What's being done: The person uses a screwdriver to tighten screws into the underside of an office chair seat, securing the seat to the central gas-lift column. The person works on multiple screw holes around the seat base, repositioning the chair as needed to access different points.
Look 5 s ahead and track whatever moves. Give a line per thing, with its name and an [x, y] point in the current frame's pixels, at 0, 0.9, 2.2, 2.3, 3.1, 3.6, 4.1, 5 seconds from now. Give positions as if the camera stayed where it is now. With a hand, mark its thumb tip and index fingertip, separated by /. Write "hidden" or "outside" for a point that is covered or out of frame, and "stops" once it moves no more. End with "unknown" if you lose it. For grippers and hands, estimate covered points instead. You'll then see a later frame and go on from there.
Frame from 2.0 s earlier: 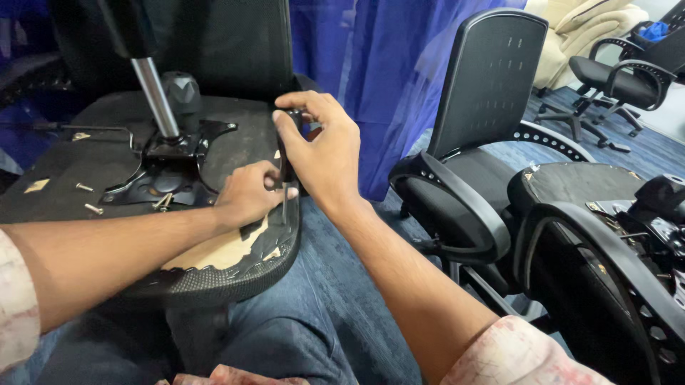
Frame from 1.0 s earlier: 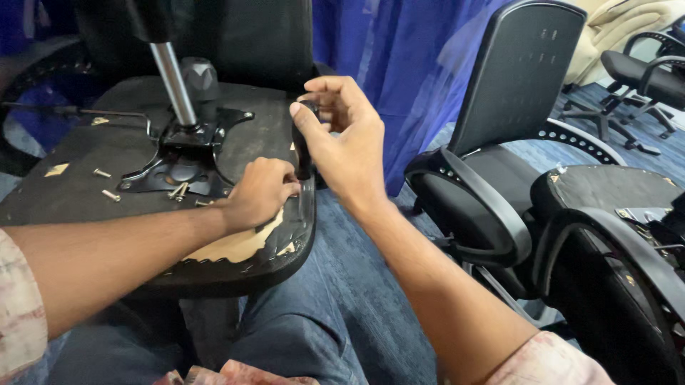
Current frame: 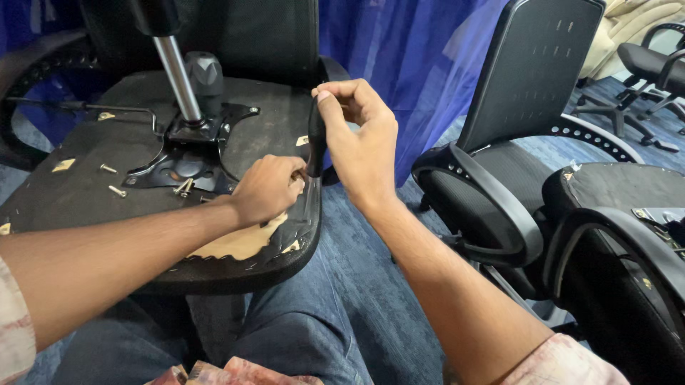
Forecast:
left hand: [302, 183]/[304, 178] [309, 189]/[285, 190] [301, 183]/[287, 185] [308, 185]/[291, 178] [305, 182]/[314, 174] [303, 188]/[305, 174] [301, 184]/[295, 180] [303, 184]/[296, 180]
right hand: [322, 90]/[320, 89] [306, 100]/[322, 82] [300, 104]/[315, 104] [307, 101]/[316, 93] [303, 104]/[317, 104] [300, 104]/[318, 99] [309, 104]/[312, 96] [311, 107]/[322, 93]

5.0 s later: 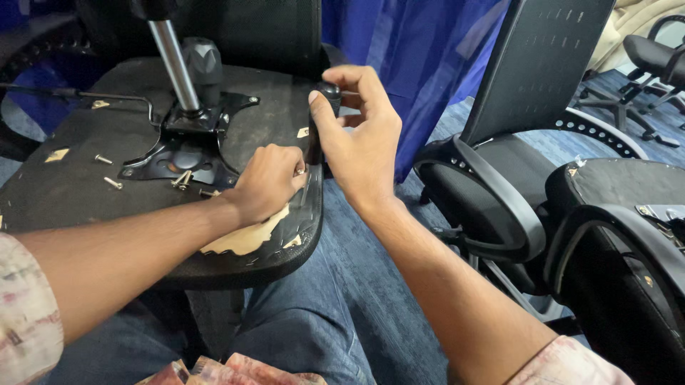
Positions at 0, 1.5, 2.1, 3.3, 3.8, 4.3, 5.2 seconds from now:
black-handled screwdriver: [315, 137] [322, 137] [316, 140] [318, 139] [321, 136] [321, 119] [313, 118]
silver screw: hidden [301, 171] hidden [289, 183] [281, 181] [260, 164] [69, 196]
left hand: [305, 177]/[298, 173] [305, 177]/[309, 169] [306, 176]/[298, 170] [298, 197]/[303, 177] [289, 180]/[287, 179] [259, 170]/[271, 156] [267, 220]/[264, 192]
right hand: [316, 98]/[328, 84] [334, 83]/[333, 75] [314, 90]/[327, 85] [317, 89]/[326, 85] [307, 105]/[325, 83] [307, 102]/[325, 79] [295, 105]/[311, 81]

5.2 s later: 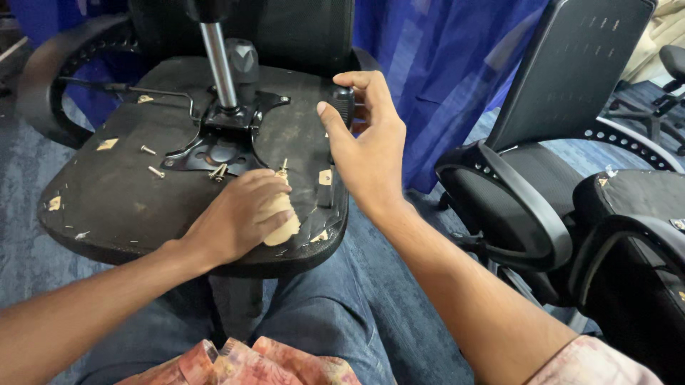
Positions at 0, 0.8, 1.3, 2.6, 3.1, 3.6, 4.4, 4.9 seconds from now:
black-handled screwdriver: [338, 118] [315, 118] [301, 108] [252, 109] [255, 95] [232, 95] stops
black office chair with torn seat underside: [225, 145] [206, 146] [184, 141] [156, 150] stops
silver screw: [285, 99] [285, 99] [285, 99] [285, 99] [285, 99] [285, 99] [223, 141] [224, 140]
left hand: [287, 215]/[286, 188] [228, 231]/[238, 207] [312, 226]/[294, 169] [176, 209]/[166, 272] [221, 173]/[230, 148] [243, 146]/[237, 151] [246, 148]/[242, 151] [248, 158]/[241, 156]
right hand: [322, 105]/[338, 82] [306, 87]/[327, 63] [290, 71]/[311, 45] [242, 72]/[266, 51] [248, 63]/[261, 38] [226, 70]/[224, 36] [224, 58]/[224, 34] [213, 62]/[225, 45]

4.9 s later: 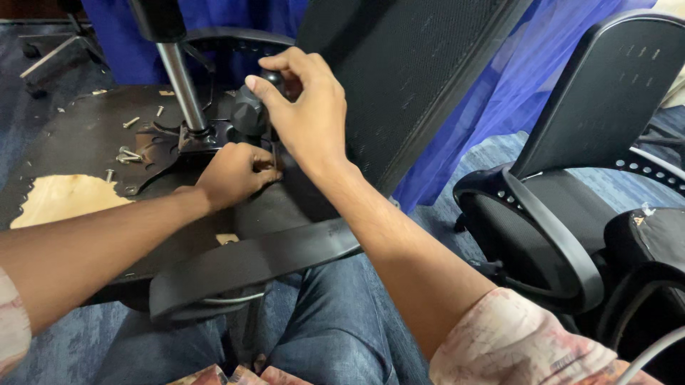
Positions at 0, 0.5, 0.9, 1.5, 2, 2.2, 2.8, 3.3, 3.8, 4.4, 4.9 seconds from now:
black-handled screwdriver: [272, 120] [268, 116] [273, 119] [272, 93] [274, 92] [276, 89] [281, 93] [267, 83] [280, 92] [277, 83] [271, 74]
right hand: [254, 83]/[267, 66] [259, 66]/[257, 40] [259, 63]/[268, 47] [256, 75]/[268, 64] [253, 76]/[263, 77] [261, 67]/[262, 53] [262, 71]/[260, 53] [259, 74]/[255, 49] [248, 71]/[263, 63] [256, 69]/[263, 57] [257, 67]/[261, 37]

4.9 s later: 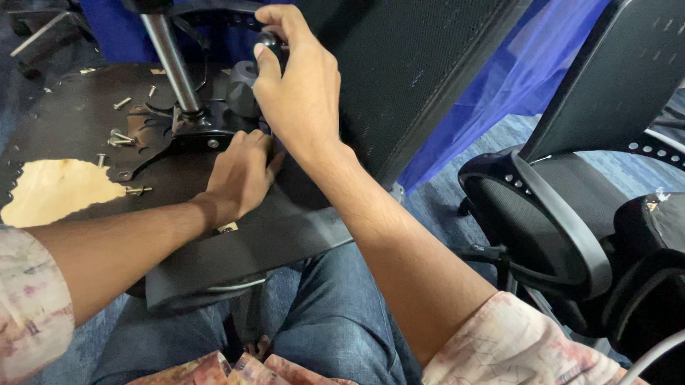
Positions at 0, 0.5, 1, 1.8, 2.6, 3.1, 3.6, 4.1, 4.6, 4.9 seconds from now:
black-handled screwdriver: [272, 51] [272, 56] [286, 57] [268, 58] [271, 100] [269, 98] [274, 59] stops
right hand: [257, 43]/[261, 10] [256, 42]/[266, 28] [266, 34]/[271, 25] [253, 53]/[266, 39] [262, 54]/[267, 38] [249, 36]/[260, 20] [258, 46]/[258, 27] [249, 52]/[261, 42] [259, 51]/[266, 37] [249, 51]/[273, 46]

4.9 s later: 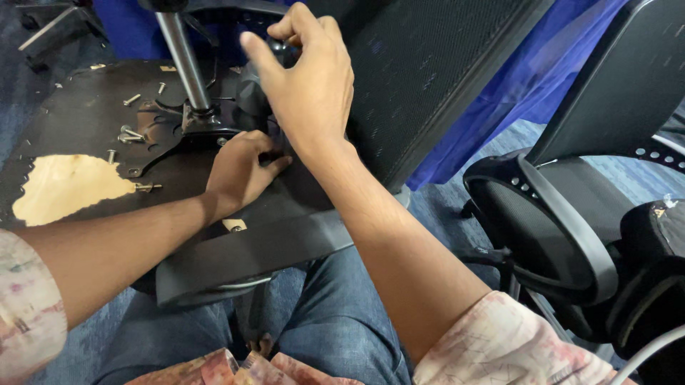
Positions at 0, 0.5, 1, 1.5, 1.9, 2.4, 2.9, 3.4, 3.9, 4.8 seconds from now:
black-handled screwdriver: [283, 58] [280, 53] [284, 49] [291, 51] [290, 54] [284, 56] [280, 56] [282, 59] [290, 56] [282, 98]
right hand: [256, 45]/[281, 40] [260, 41]/[275, 40] [269, 33]/[269, 12] [273, 32]/[273, 14] [275, 36]/[275, 14] [261, 35]/[273, 25] [250, 43]/[269, 36] [253, 42]/[269, 35] [270, 41]/[283, 41] [269, 42]/[287, 37]

